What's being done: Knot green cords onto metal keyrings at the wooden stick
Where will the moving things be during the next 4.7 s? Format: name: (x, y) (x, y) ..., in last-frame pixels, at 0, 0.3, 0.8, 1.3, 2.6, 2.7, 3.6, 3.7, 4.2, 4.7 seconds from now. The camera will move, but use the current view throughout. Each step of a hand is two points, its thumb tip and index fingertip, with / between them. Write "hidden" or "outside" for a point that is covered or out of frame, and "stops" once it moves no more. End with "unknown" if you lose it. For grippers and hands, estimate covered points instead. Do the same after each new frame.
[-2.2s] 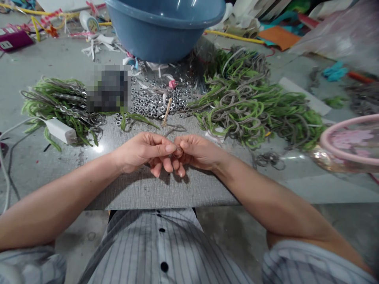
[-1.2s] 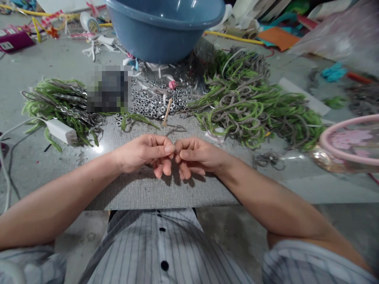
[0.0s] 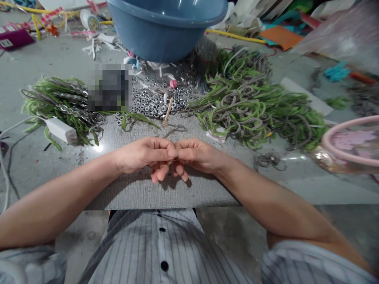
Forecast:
small metal keyring: (177, 153) (175, 155) (176, 150) (176, 150) (174, 145) (175, 144) (176, 151) (176, 151) (174, 151) (167, 144)
left hand: (186, 153)/(170, 164) (185, 154)/(167, 162) (184, 148)/(170, 160) (185, 149)/(171, 161) (180, 140)/(167, 158) (181, 140)/(167, 158) (188, 148)/(162, 163) (188, 148)/(161, 163) (185, 148)/(158, 161) (161, 146)/(160, 152)
right hand: (176, 154)/(177, 163) (174, 153)/(177, 162) (176, 148)/(177, 158) (175, 145)/(179, 158) (176, 140)/(176, 151) (175, 140)/(172, 148) (175, 151)/(178, 155) (174, 151)/(179, 156) (173, 149)/(177, 156) (166, 144)/(170, 147)

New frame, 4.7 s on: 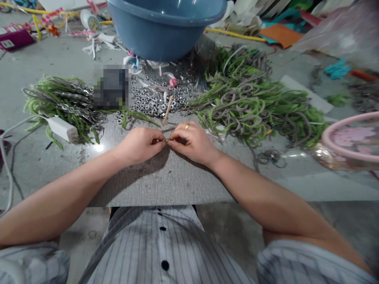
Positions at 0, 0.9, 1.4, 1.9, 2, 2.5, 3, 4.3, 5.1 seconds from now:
small metal keyring: (167, 142) (170, 144) (170, 139) (167, 136) (168, 134) (168, 140) (168, 142) (174, 135) (166, 142)
left hand: (161, 143)/(160, 149) (167, 144)/(163, 148) (166, 140)/(162, 147) (168, 138)/(164, 131) (165, 136)/(165, 127) (162, 136)/(159, 139) (164, 144)/(159, 145) (172, 134)/(160, 149) (163, 141)/(157, 144)
right hand: (166, 141)/(170, 144) (173, 141)/(178, 147) (170, 138)/(172, 140) (173, 142)/(169, 141) (174, 139)/(169, 131) (168, 140)/(170, 144) (169, 140)/(172, 142) (171, 136)/(175, 138) (167, 141)/(169, 144)

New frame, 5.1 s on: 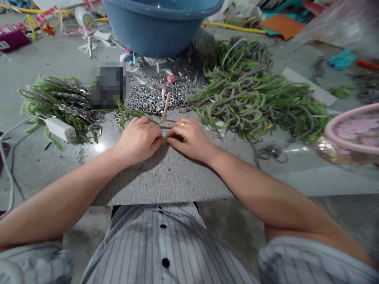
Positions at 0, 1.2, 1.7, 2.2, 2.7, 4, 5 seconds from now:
small metal keyring: (165, 140) (167, 136) (171, 140) (173, 140) (173, 138) (175, 143) (175, 146)
left hand: (162, 139)/(155, 142) (164, 137)/(157, 144) (169, 142)/(167, 146) (180, 144)/(169, 146) (178, 137)/(169, 148) (184, 146)/(168, 160) (184, 147)/(173, 164)
right hand: (166, 138)/(168, 141) (167, 135)/(170, 138) (173, 132)/(174, 141) (174, 139)/(177, 147) (180, 132)/(178, 146) (176, 142)/(174, 159) (177, 145)/(167, 163)

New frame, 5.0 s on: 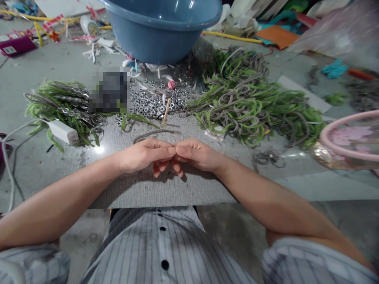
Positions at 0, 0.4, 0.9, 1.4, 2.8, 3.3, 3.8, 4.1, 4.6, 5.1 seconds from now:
small metal keyring: (176, 151) (178, 148) (174, 145) (177, 147) (175, 149) (177, 150) (176, 140) (173, 142) (172, 139) (175, 143)
left hand: (184, 152)/(173, 168) (185, 148)/(175, 167) (177, 142)/(164, 159) (182, 145)/(165, 162) (183, 150)/(170, 166) (186, 152)/(166, 166) (178, 139)/(173, 148) (178, 144)/(168, 147) (178, 139)/(168, 145) (178, 144)/(171, 146)
right hand: (177, 149)/(167, 167) (180, 147)/(184, 164) (178, 139)/(186, 157) (177, 143)/(189, 160) (173, 151)/(182, 160) (174, 152)/(184, 162) (180, 131)/(183, 146) (181, 128)/(178, 142) (175, 139)/(176, 148) (182, 136)/(181, 150)

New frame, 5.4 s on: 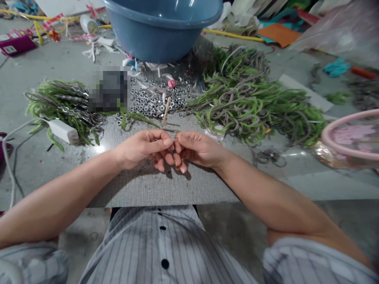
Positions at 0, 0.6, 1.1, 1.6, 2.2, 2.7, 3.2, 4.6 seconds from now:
small metal keyring: (175, 142) (178, 148) (178, 155) (164, 134) (123, 100) (150, 109) (161, 102) (158, 113)
green and grey cord: (147, 120) (147, 120) (147, 120) (147, 120) (131, 121) (153, 130) (154, 138) (166, 137)
left hand: (178, 142)/(170, 151) (181, 150)/(169, 163) (184, 164)/(175, 159) (160, 135)/(159, 141) (121, 94)/(120, 99) (146, 109)/(142, 114) (155, 89)/(150, 101) (157, 106)/(149, 114)
right hand: (179, 137)/(179, 152) (184, 141)/(184, 166) (186, 149)/(191, 170) (186, 121)/(176, 135) (135, 126)/(129, 126) (159, 113)/(146, 109) (176, 107)/(173, 105) (171, 120)/(168, 102)

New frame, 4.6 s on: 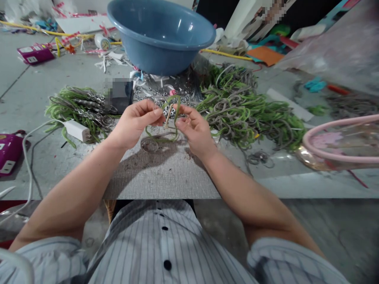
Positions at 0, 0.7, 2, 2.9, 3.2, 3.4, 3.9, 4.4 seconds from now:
small metal keyring: (164, 115) (173, 126) (170, 123) (121, 72) (112, 67) (112, 68) (116, 69) (118, 77)
green and grey cord: (169, 137) (165, 137) (162, 138) (146, 124) (144, 131) (145, 133) (148, 130) (146, 135)
left hand: (164, 110)/(157, 116) (173, 126)/(164, 128) (167, 126)/(163, 132) (130, 72)/(132, 94) (122, 67)/(125, 88) (125, 66)/(123, 89) (130, 72)/(130, 90) (134, 73)/(124, 92)
right hand: (174, 122)/(172, 108) (169, 127)/(159, 120) (171, 124)/(171, 129) (165, 126)/(167, 134) (169, 127)/(167, 131) (165, 137)/(162, 137) (178, 126)/(173, 124) (168, 132)/(163, 129)

